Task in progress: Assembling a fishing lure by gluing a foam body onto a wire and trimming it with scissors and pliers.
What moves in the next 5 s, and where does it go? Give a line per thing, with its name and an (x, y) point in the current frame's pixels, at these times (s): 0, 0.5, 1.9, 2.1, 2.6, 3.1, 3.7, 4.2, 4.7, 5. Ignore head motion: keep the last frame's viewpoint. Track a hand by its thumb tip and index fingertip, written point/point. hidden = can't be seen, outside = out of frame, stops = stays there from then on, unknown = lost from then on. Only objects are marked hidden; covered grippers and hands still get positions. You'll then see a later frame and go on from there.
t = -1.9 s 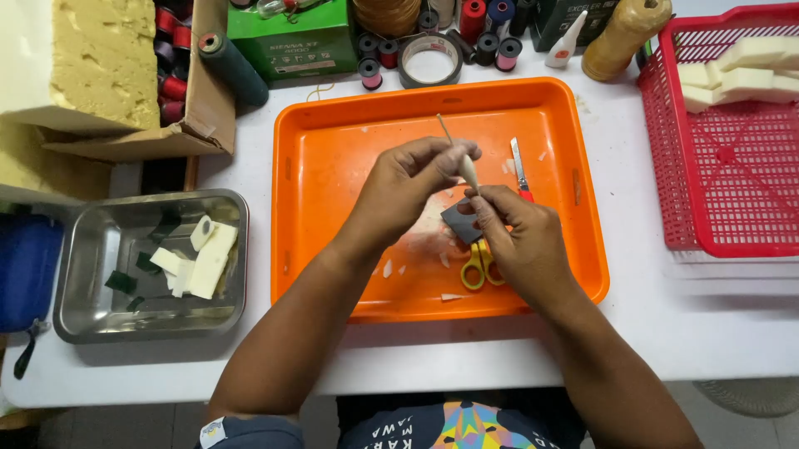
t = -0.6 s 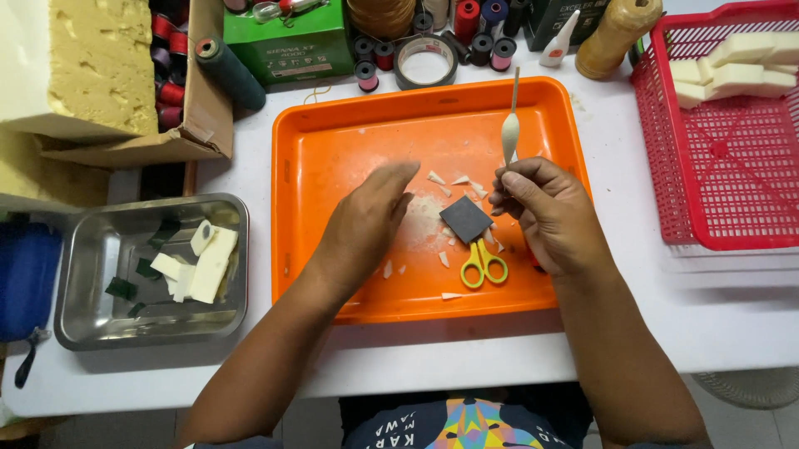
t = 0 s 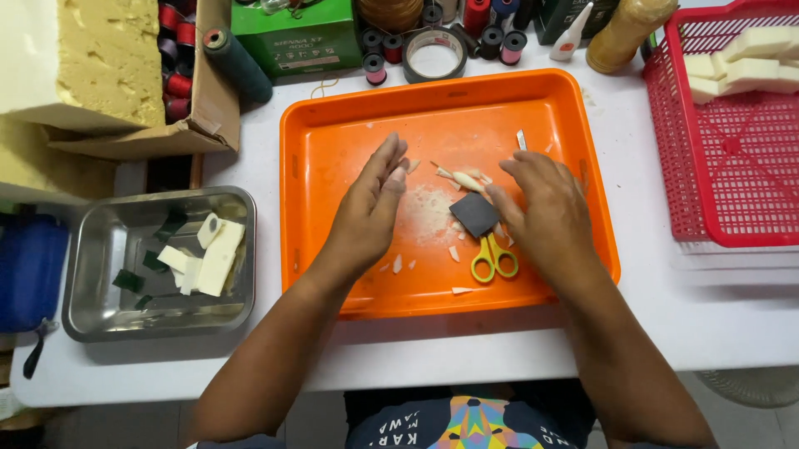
cream foam lure body on a thin stick: (467, 181) (467, 181) (467, 181) (467, 181) (468, 172) (438, 150) (451, 181) (478, 163) (459, 181) (446, 183)
left hand: (399, 178)/(396, 137) (384, 147)/(396, 131) (432, 164)/(436, 166) (416, 173)/(421, 152) (421, 185)/(416, 156) (445, 163)/(460, 156) (440, 200)/(446, 194) (396, 182)/(397, 162) (437, 193)/(435, 191) (415, 183)/(415, 191)
right hand: (494, 190)/(504, 164) (433, 219)/(425, 171) (471, 168)/(475, 175) (492, 165)/(498, 170) (493, 182)/(502, 185) (450, 194)/(447, 189) (485, 164)/(475, 165) (516, 154)/(512, 149) (503, 180)/(496, 176) (497, 187)/(484, 186)

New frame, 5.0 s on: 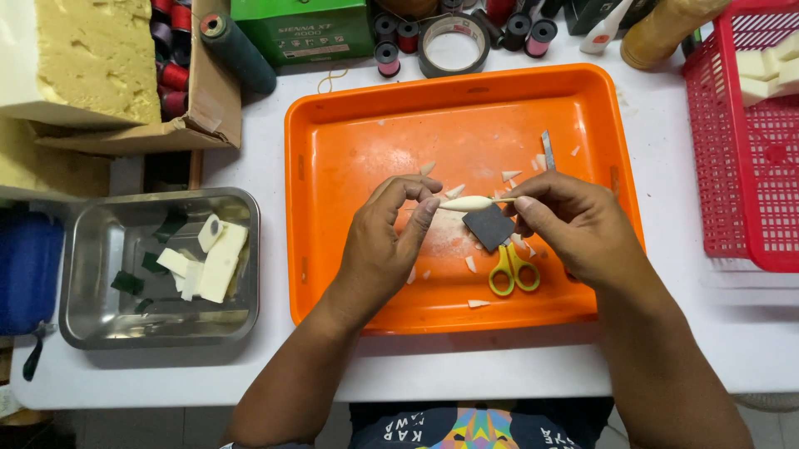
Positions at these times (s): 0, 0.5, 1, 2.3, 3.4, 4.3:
cream foam lure body on a thin stick: (468, 203) (494, 171) (497, 172) (476, 213) (484, 206) (467, 202)
left hand: (433, 200)/(432, 207) (389, 183)/(388, 158) (401, 185)/(405, 207) (454, 217)/(447, 214) (452, 215)/(452, 205) (431, 207)/(439, 206)
right hand: (521, 203)/(506, 201) (552, 175)/(535, 189) (557, 173)/(534, 193) (507, 216)/(502, 209) (518, 203)/(516, 213) (534, 195)/(520, 188)

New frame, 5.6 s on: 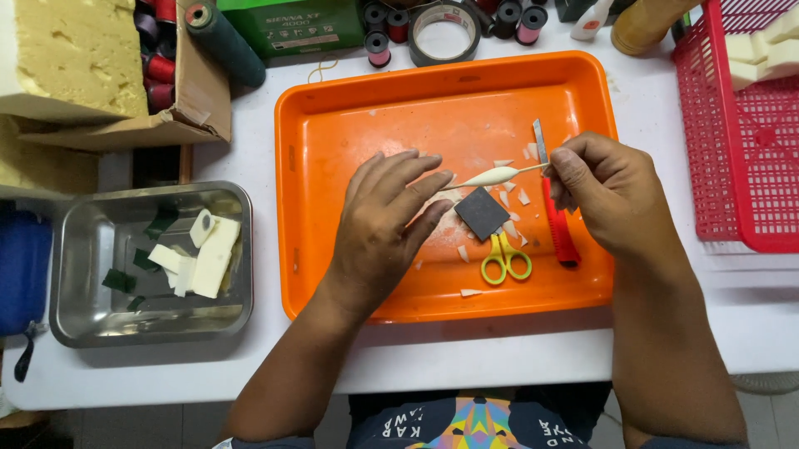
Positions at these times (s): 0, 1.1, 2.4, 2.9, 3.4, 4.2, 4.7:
cream foam lure body on a thin stick: (493, 176) (439, 135) (495, 101) (470, 136) (477, 138) (463, 150) (470, 158)
left hand: (445, 204)/(445, 177) (437, 161)/(447, 159) (393, 180)/(429, 107) (456, 173)/(454, 173) (469, 156)/(464, 132) (444, 136)/(444, 134) (406, 157)/(417, 154)
right hand: (558, 151)/(550, 177) (480, 200)/(474, 190) (508, 80)/(507, 78) (478, 117)/(480, 119) (485, 112)/(488, 124) (482, 164)/(472, 154) (491, 172)/(481, 169)

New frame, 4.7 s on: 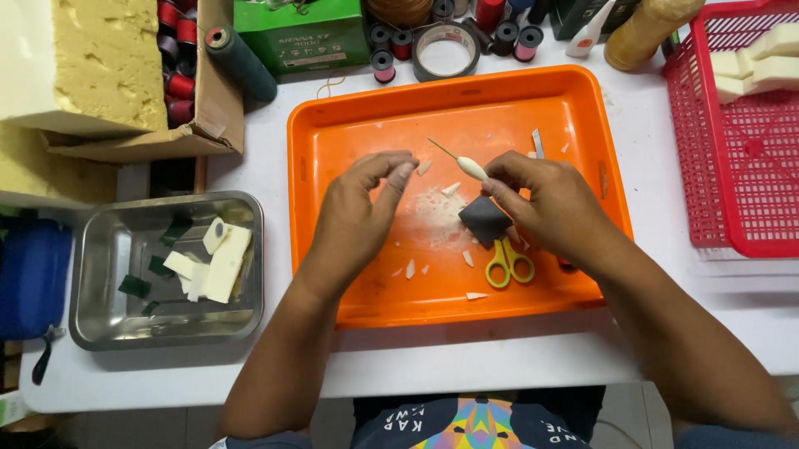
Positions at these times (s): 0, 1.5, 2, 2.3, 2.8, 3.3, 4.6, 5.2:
cream foam lure body on a thin stick: (472, 167) (405, 182) (405, 182) (407, 185) (380, 196) (428, 165) (442, 146) (465, 140)
small white glue bottle: (588, 36) (588, 36) (588, 36) (587, 35) (579, 25) (499, 170) (481, 172) (496, 158)
small white glue cap: (608, 6) (608, 6) (608, 6) (609, 5) outside (487, 139) (468, 142) (493, 133)
left hand: (411, 167)/(422, 164) (375, 164)/(386, 173) (375, 166)/(397, 167) (376, 167)/(400, 172) (374, 169)/(391, 186) (470, 166)/(476, 130) (482, 147)/(488, 141) (499, 141)/(506, 134)
right hand: (492, 181)/(483, 177) (617, 54)/(620, 39) (596, 31)/(605, 11) (588, 34)/(589, 30) (575, 26)/(590, 24) (497, 174)/(476, 167) (475, 174)/(461, 179) (482, 168)/(485, 163)

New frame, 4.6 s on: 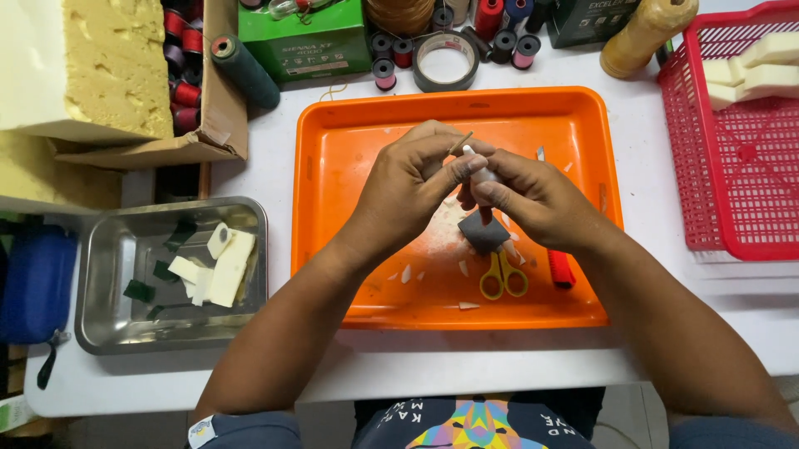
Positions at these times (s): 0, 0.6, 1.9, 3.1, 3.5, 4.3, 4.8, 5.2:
cream foam lure body on a thin stick: (444, 155) (466, 149) (475, 37) (435, 121) (444, 103) (469, 113) (482, 119) (467, 115)
small white glue bottle: (482, 180) (497, 166) (524, 147) (565, 133) (577, 128) (607, 116) (586, 125) (577, 129)
small white glue cap: (469, 152) (492, 143) (494, 38) (439, 130) (457, 110) (503, 112) (486, 123) (473, 132)
left hand: (483, 157)/(489, 150) (499, 150)/(506, 143) (508, 49)/(505, 61) (434, 129)/(435, 123) (452, 109)/(452, 103) (475, 102)/(487, 110) (464, 136)/(467, 123) (470, 121)/(462, 117)
right hand: (476, 182)/(462, 187) (482, 176)/(485, 171) (515, 155)/(513, 155) (556, 139)/(557, 128) (569, 138)/(571, 126) (590, 130)/(596, 118) (575, 137)/(577, 125) (568, 133)/(566, 123)

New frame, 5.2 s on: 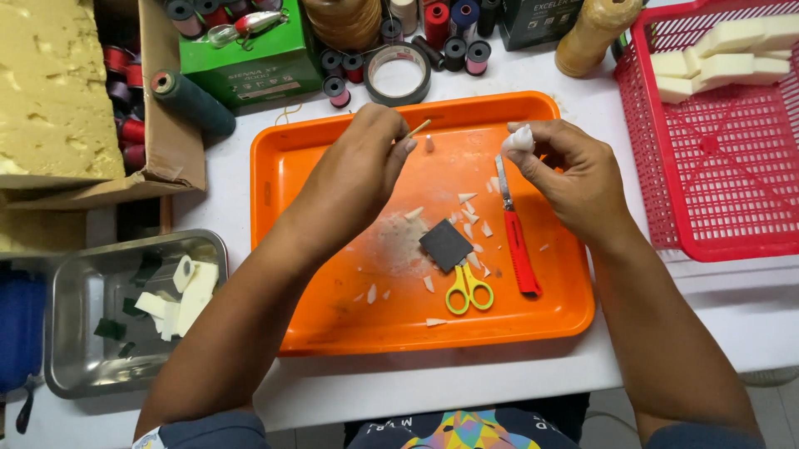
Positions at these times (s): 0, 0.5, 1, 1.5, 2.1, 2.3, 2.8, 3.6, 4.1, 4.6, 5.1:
cream foam lure body on a thin stick: (407, 135) (344, 183) (380, 203) (395, 222) (373, 213) (376, 213) (394, 192) (406, 194) (402, 201) (404, 190) (405, 186)
small white glue bottle: (518, 142) (498, 156) (490, 173) (489, 177) (482, 180) (483, 179) (490, 178) (478, 185) (459, 194) (449, 195) (443, 194)
left hand: (410, 141)/(402, 137) (320, 170)/(336, 167) (339, 207)/(352, 200) (355, 220)/(358, 211) (326, 207)/(338, 198) (327, 204)/(336, 209) (354, 197)/(348, 197) (377, 198)/(377, 200) (380, 220)/(379, 218) stops
right hand: (512, 144)/(510, 135) (496, 168)/(495, 149) (489, 188)/(488, 169) (487, 194)/(486, 174) (482, 193)/(478, 175) (484, 193)/(480, 173) (489, 191)/(485, 171) (486, 202)/(475, 187) (470, 211)/(460, 197) (460, 211)/(450, 197) (456, 208)/(448, 196)

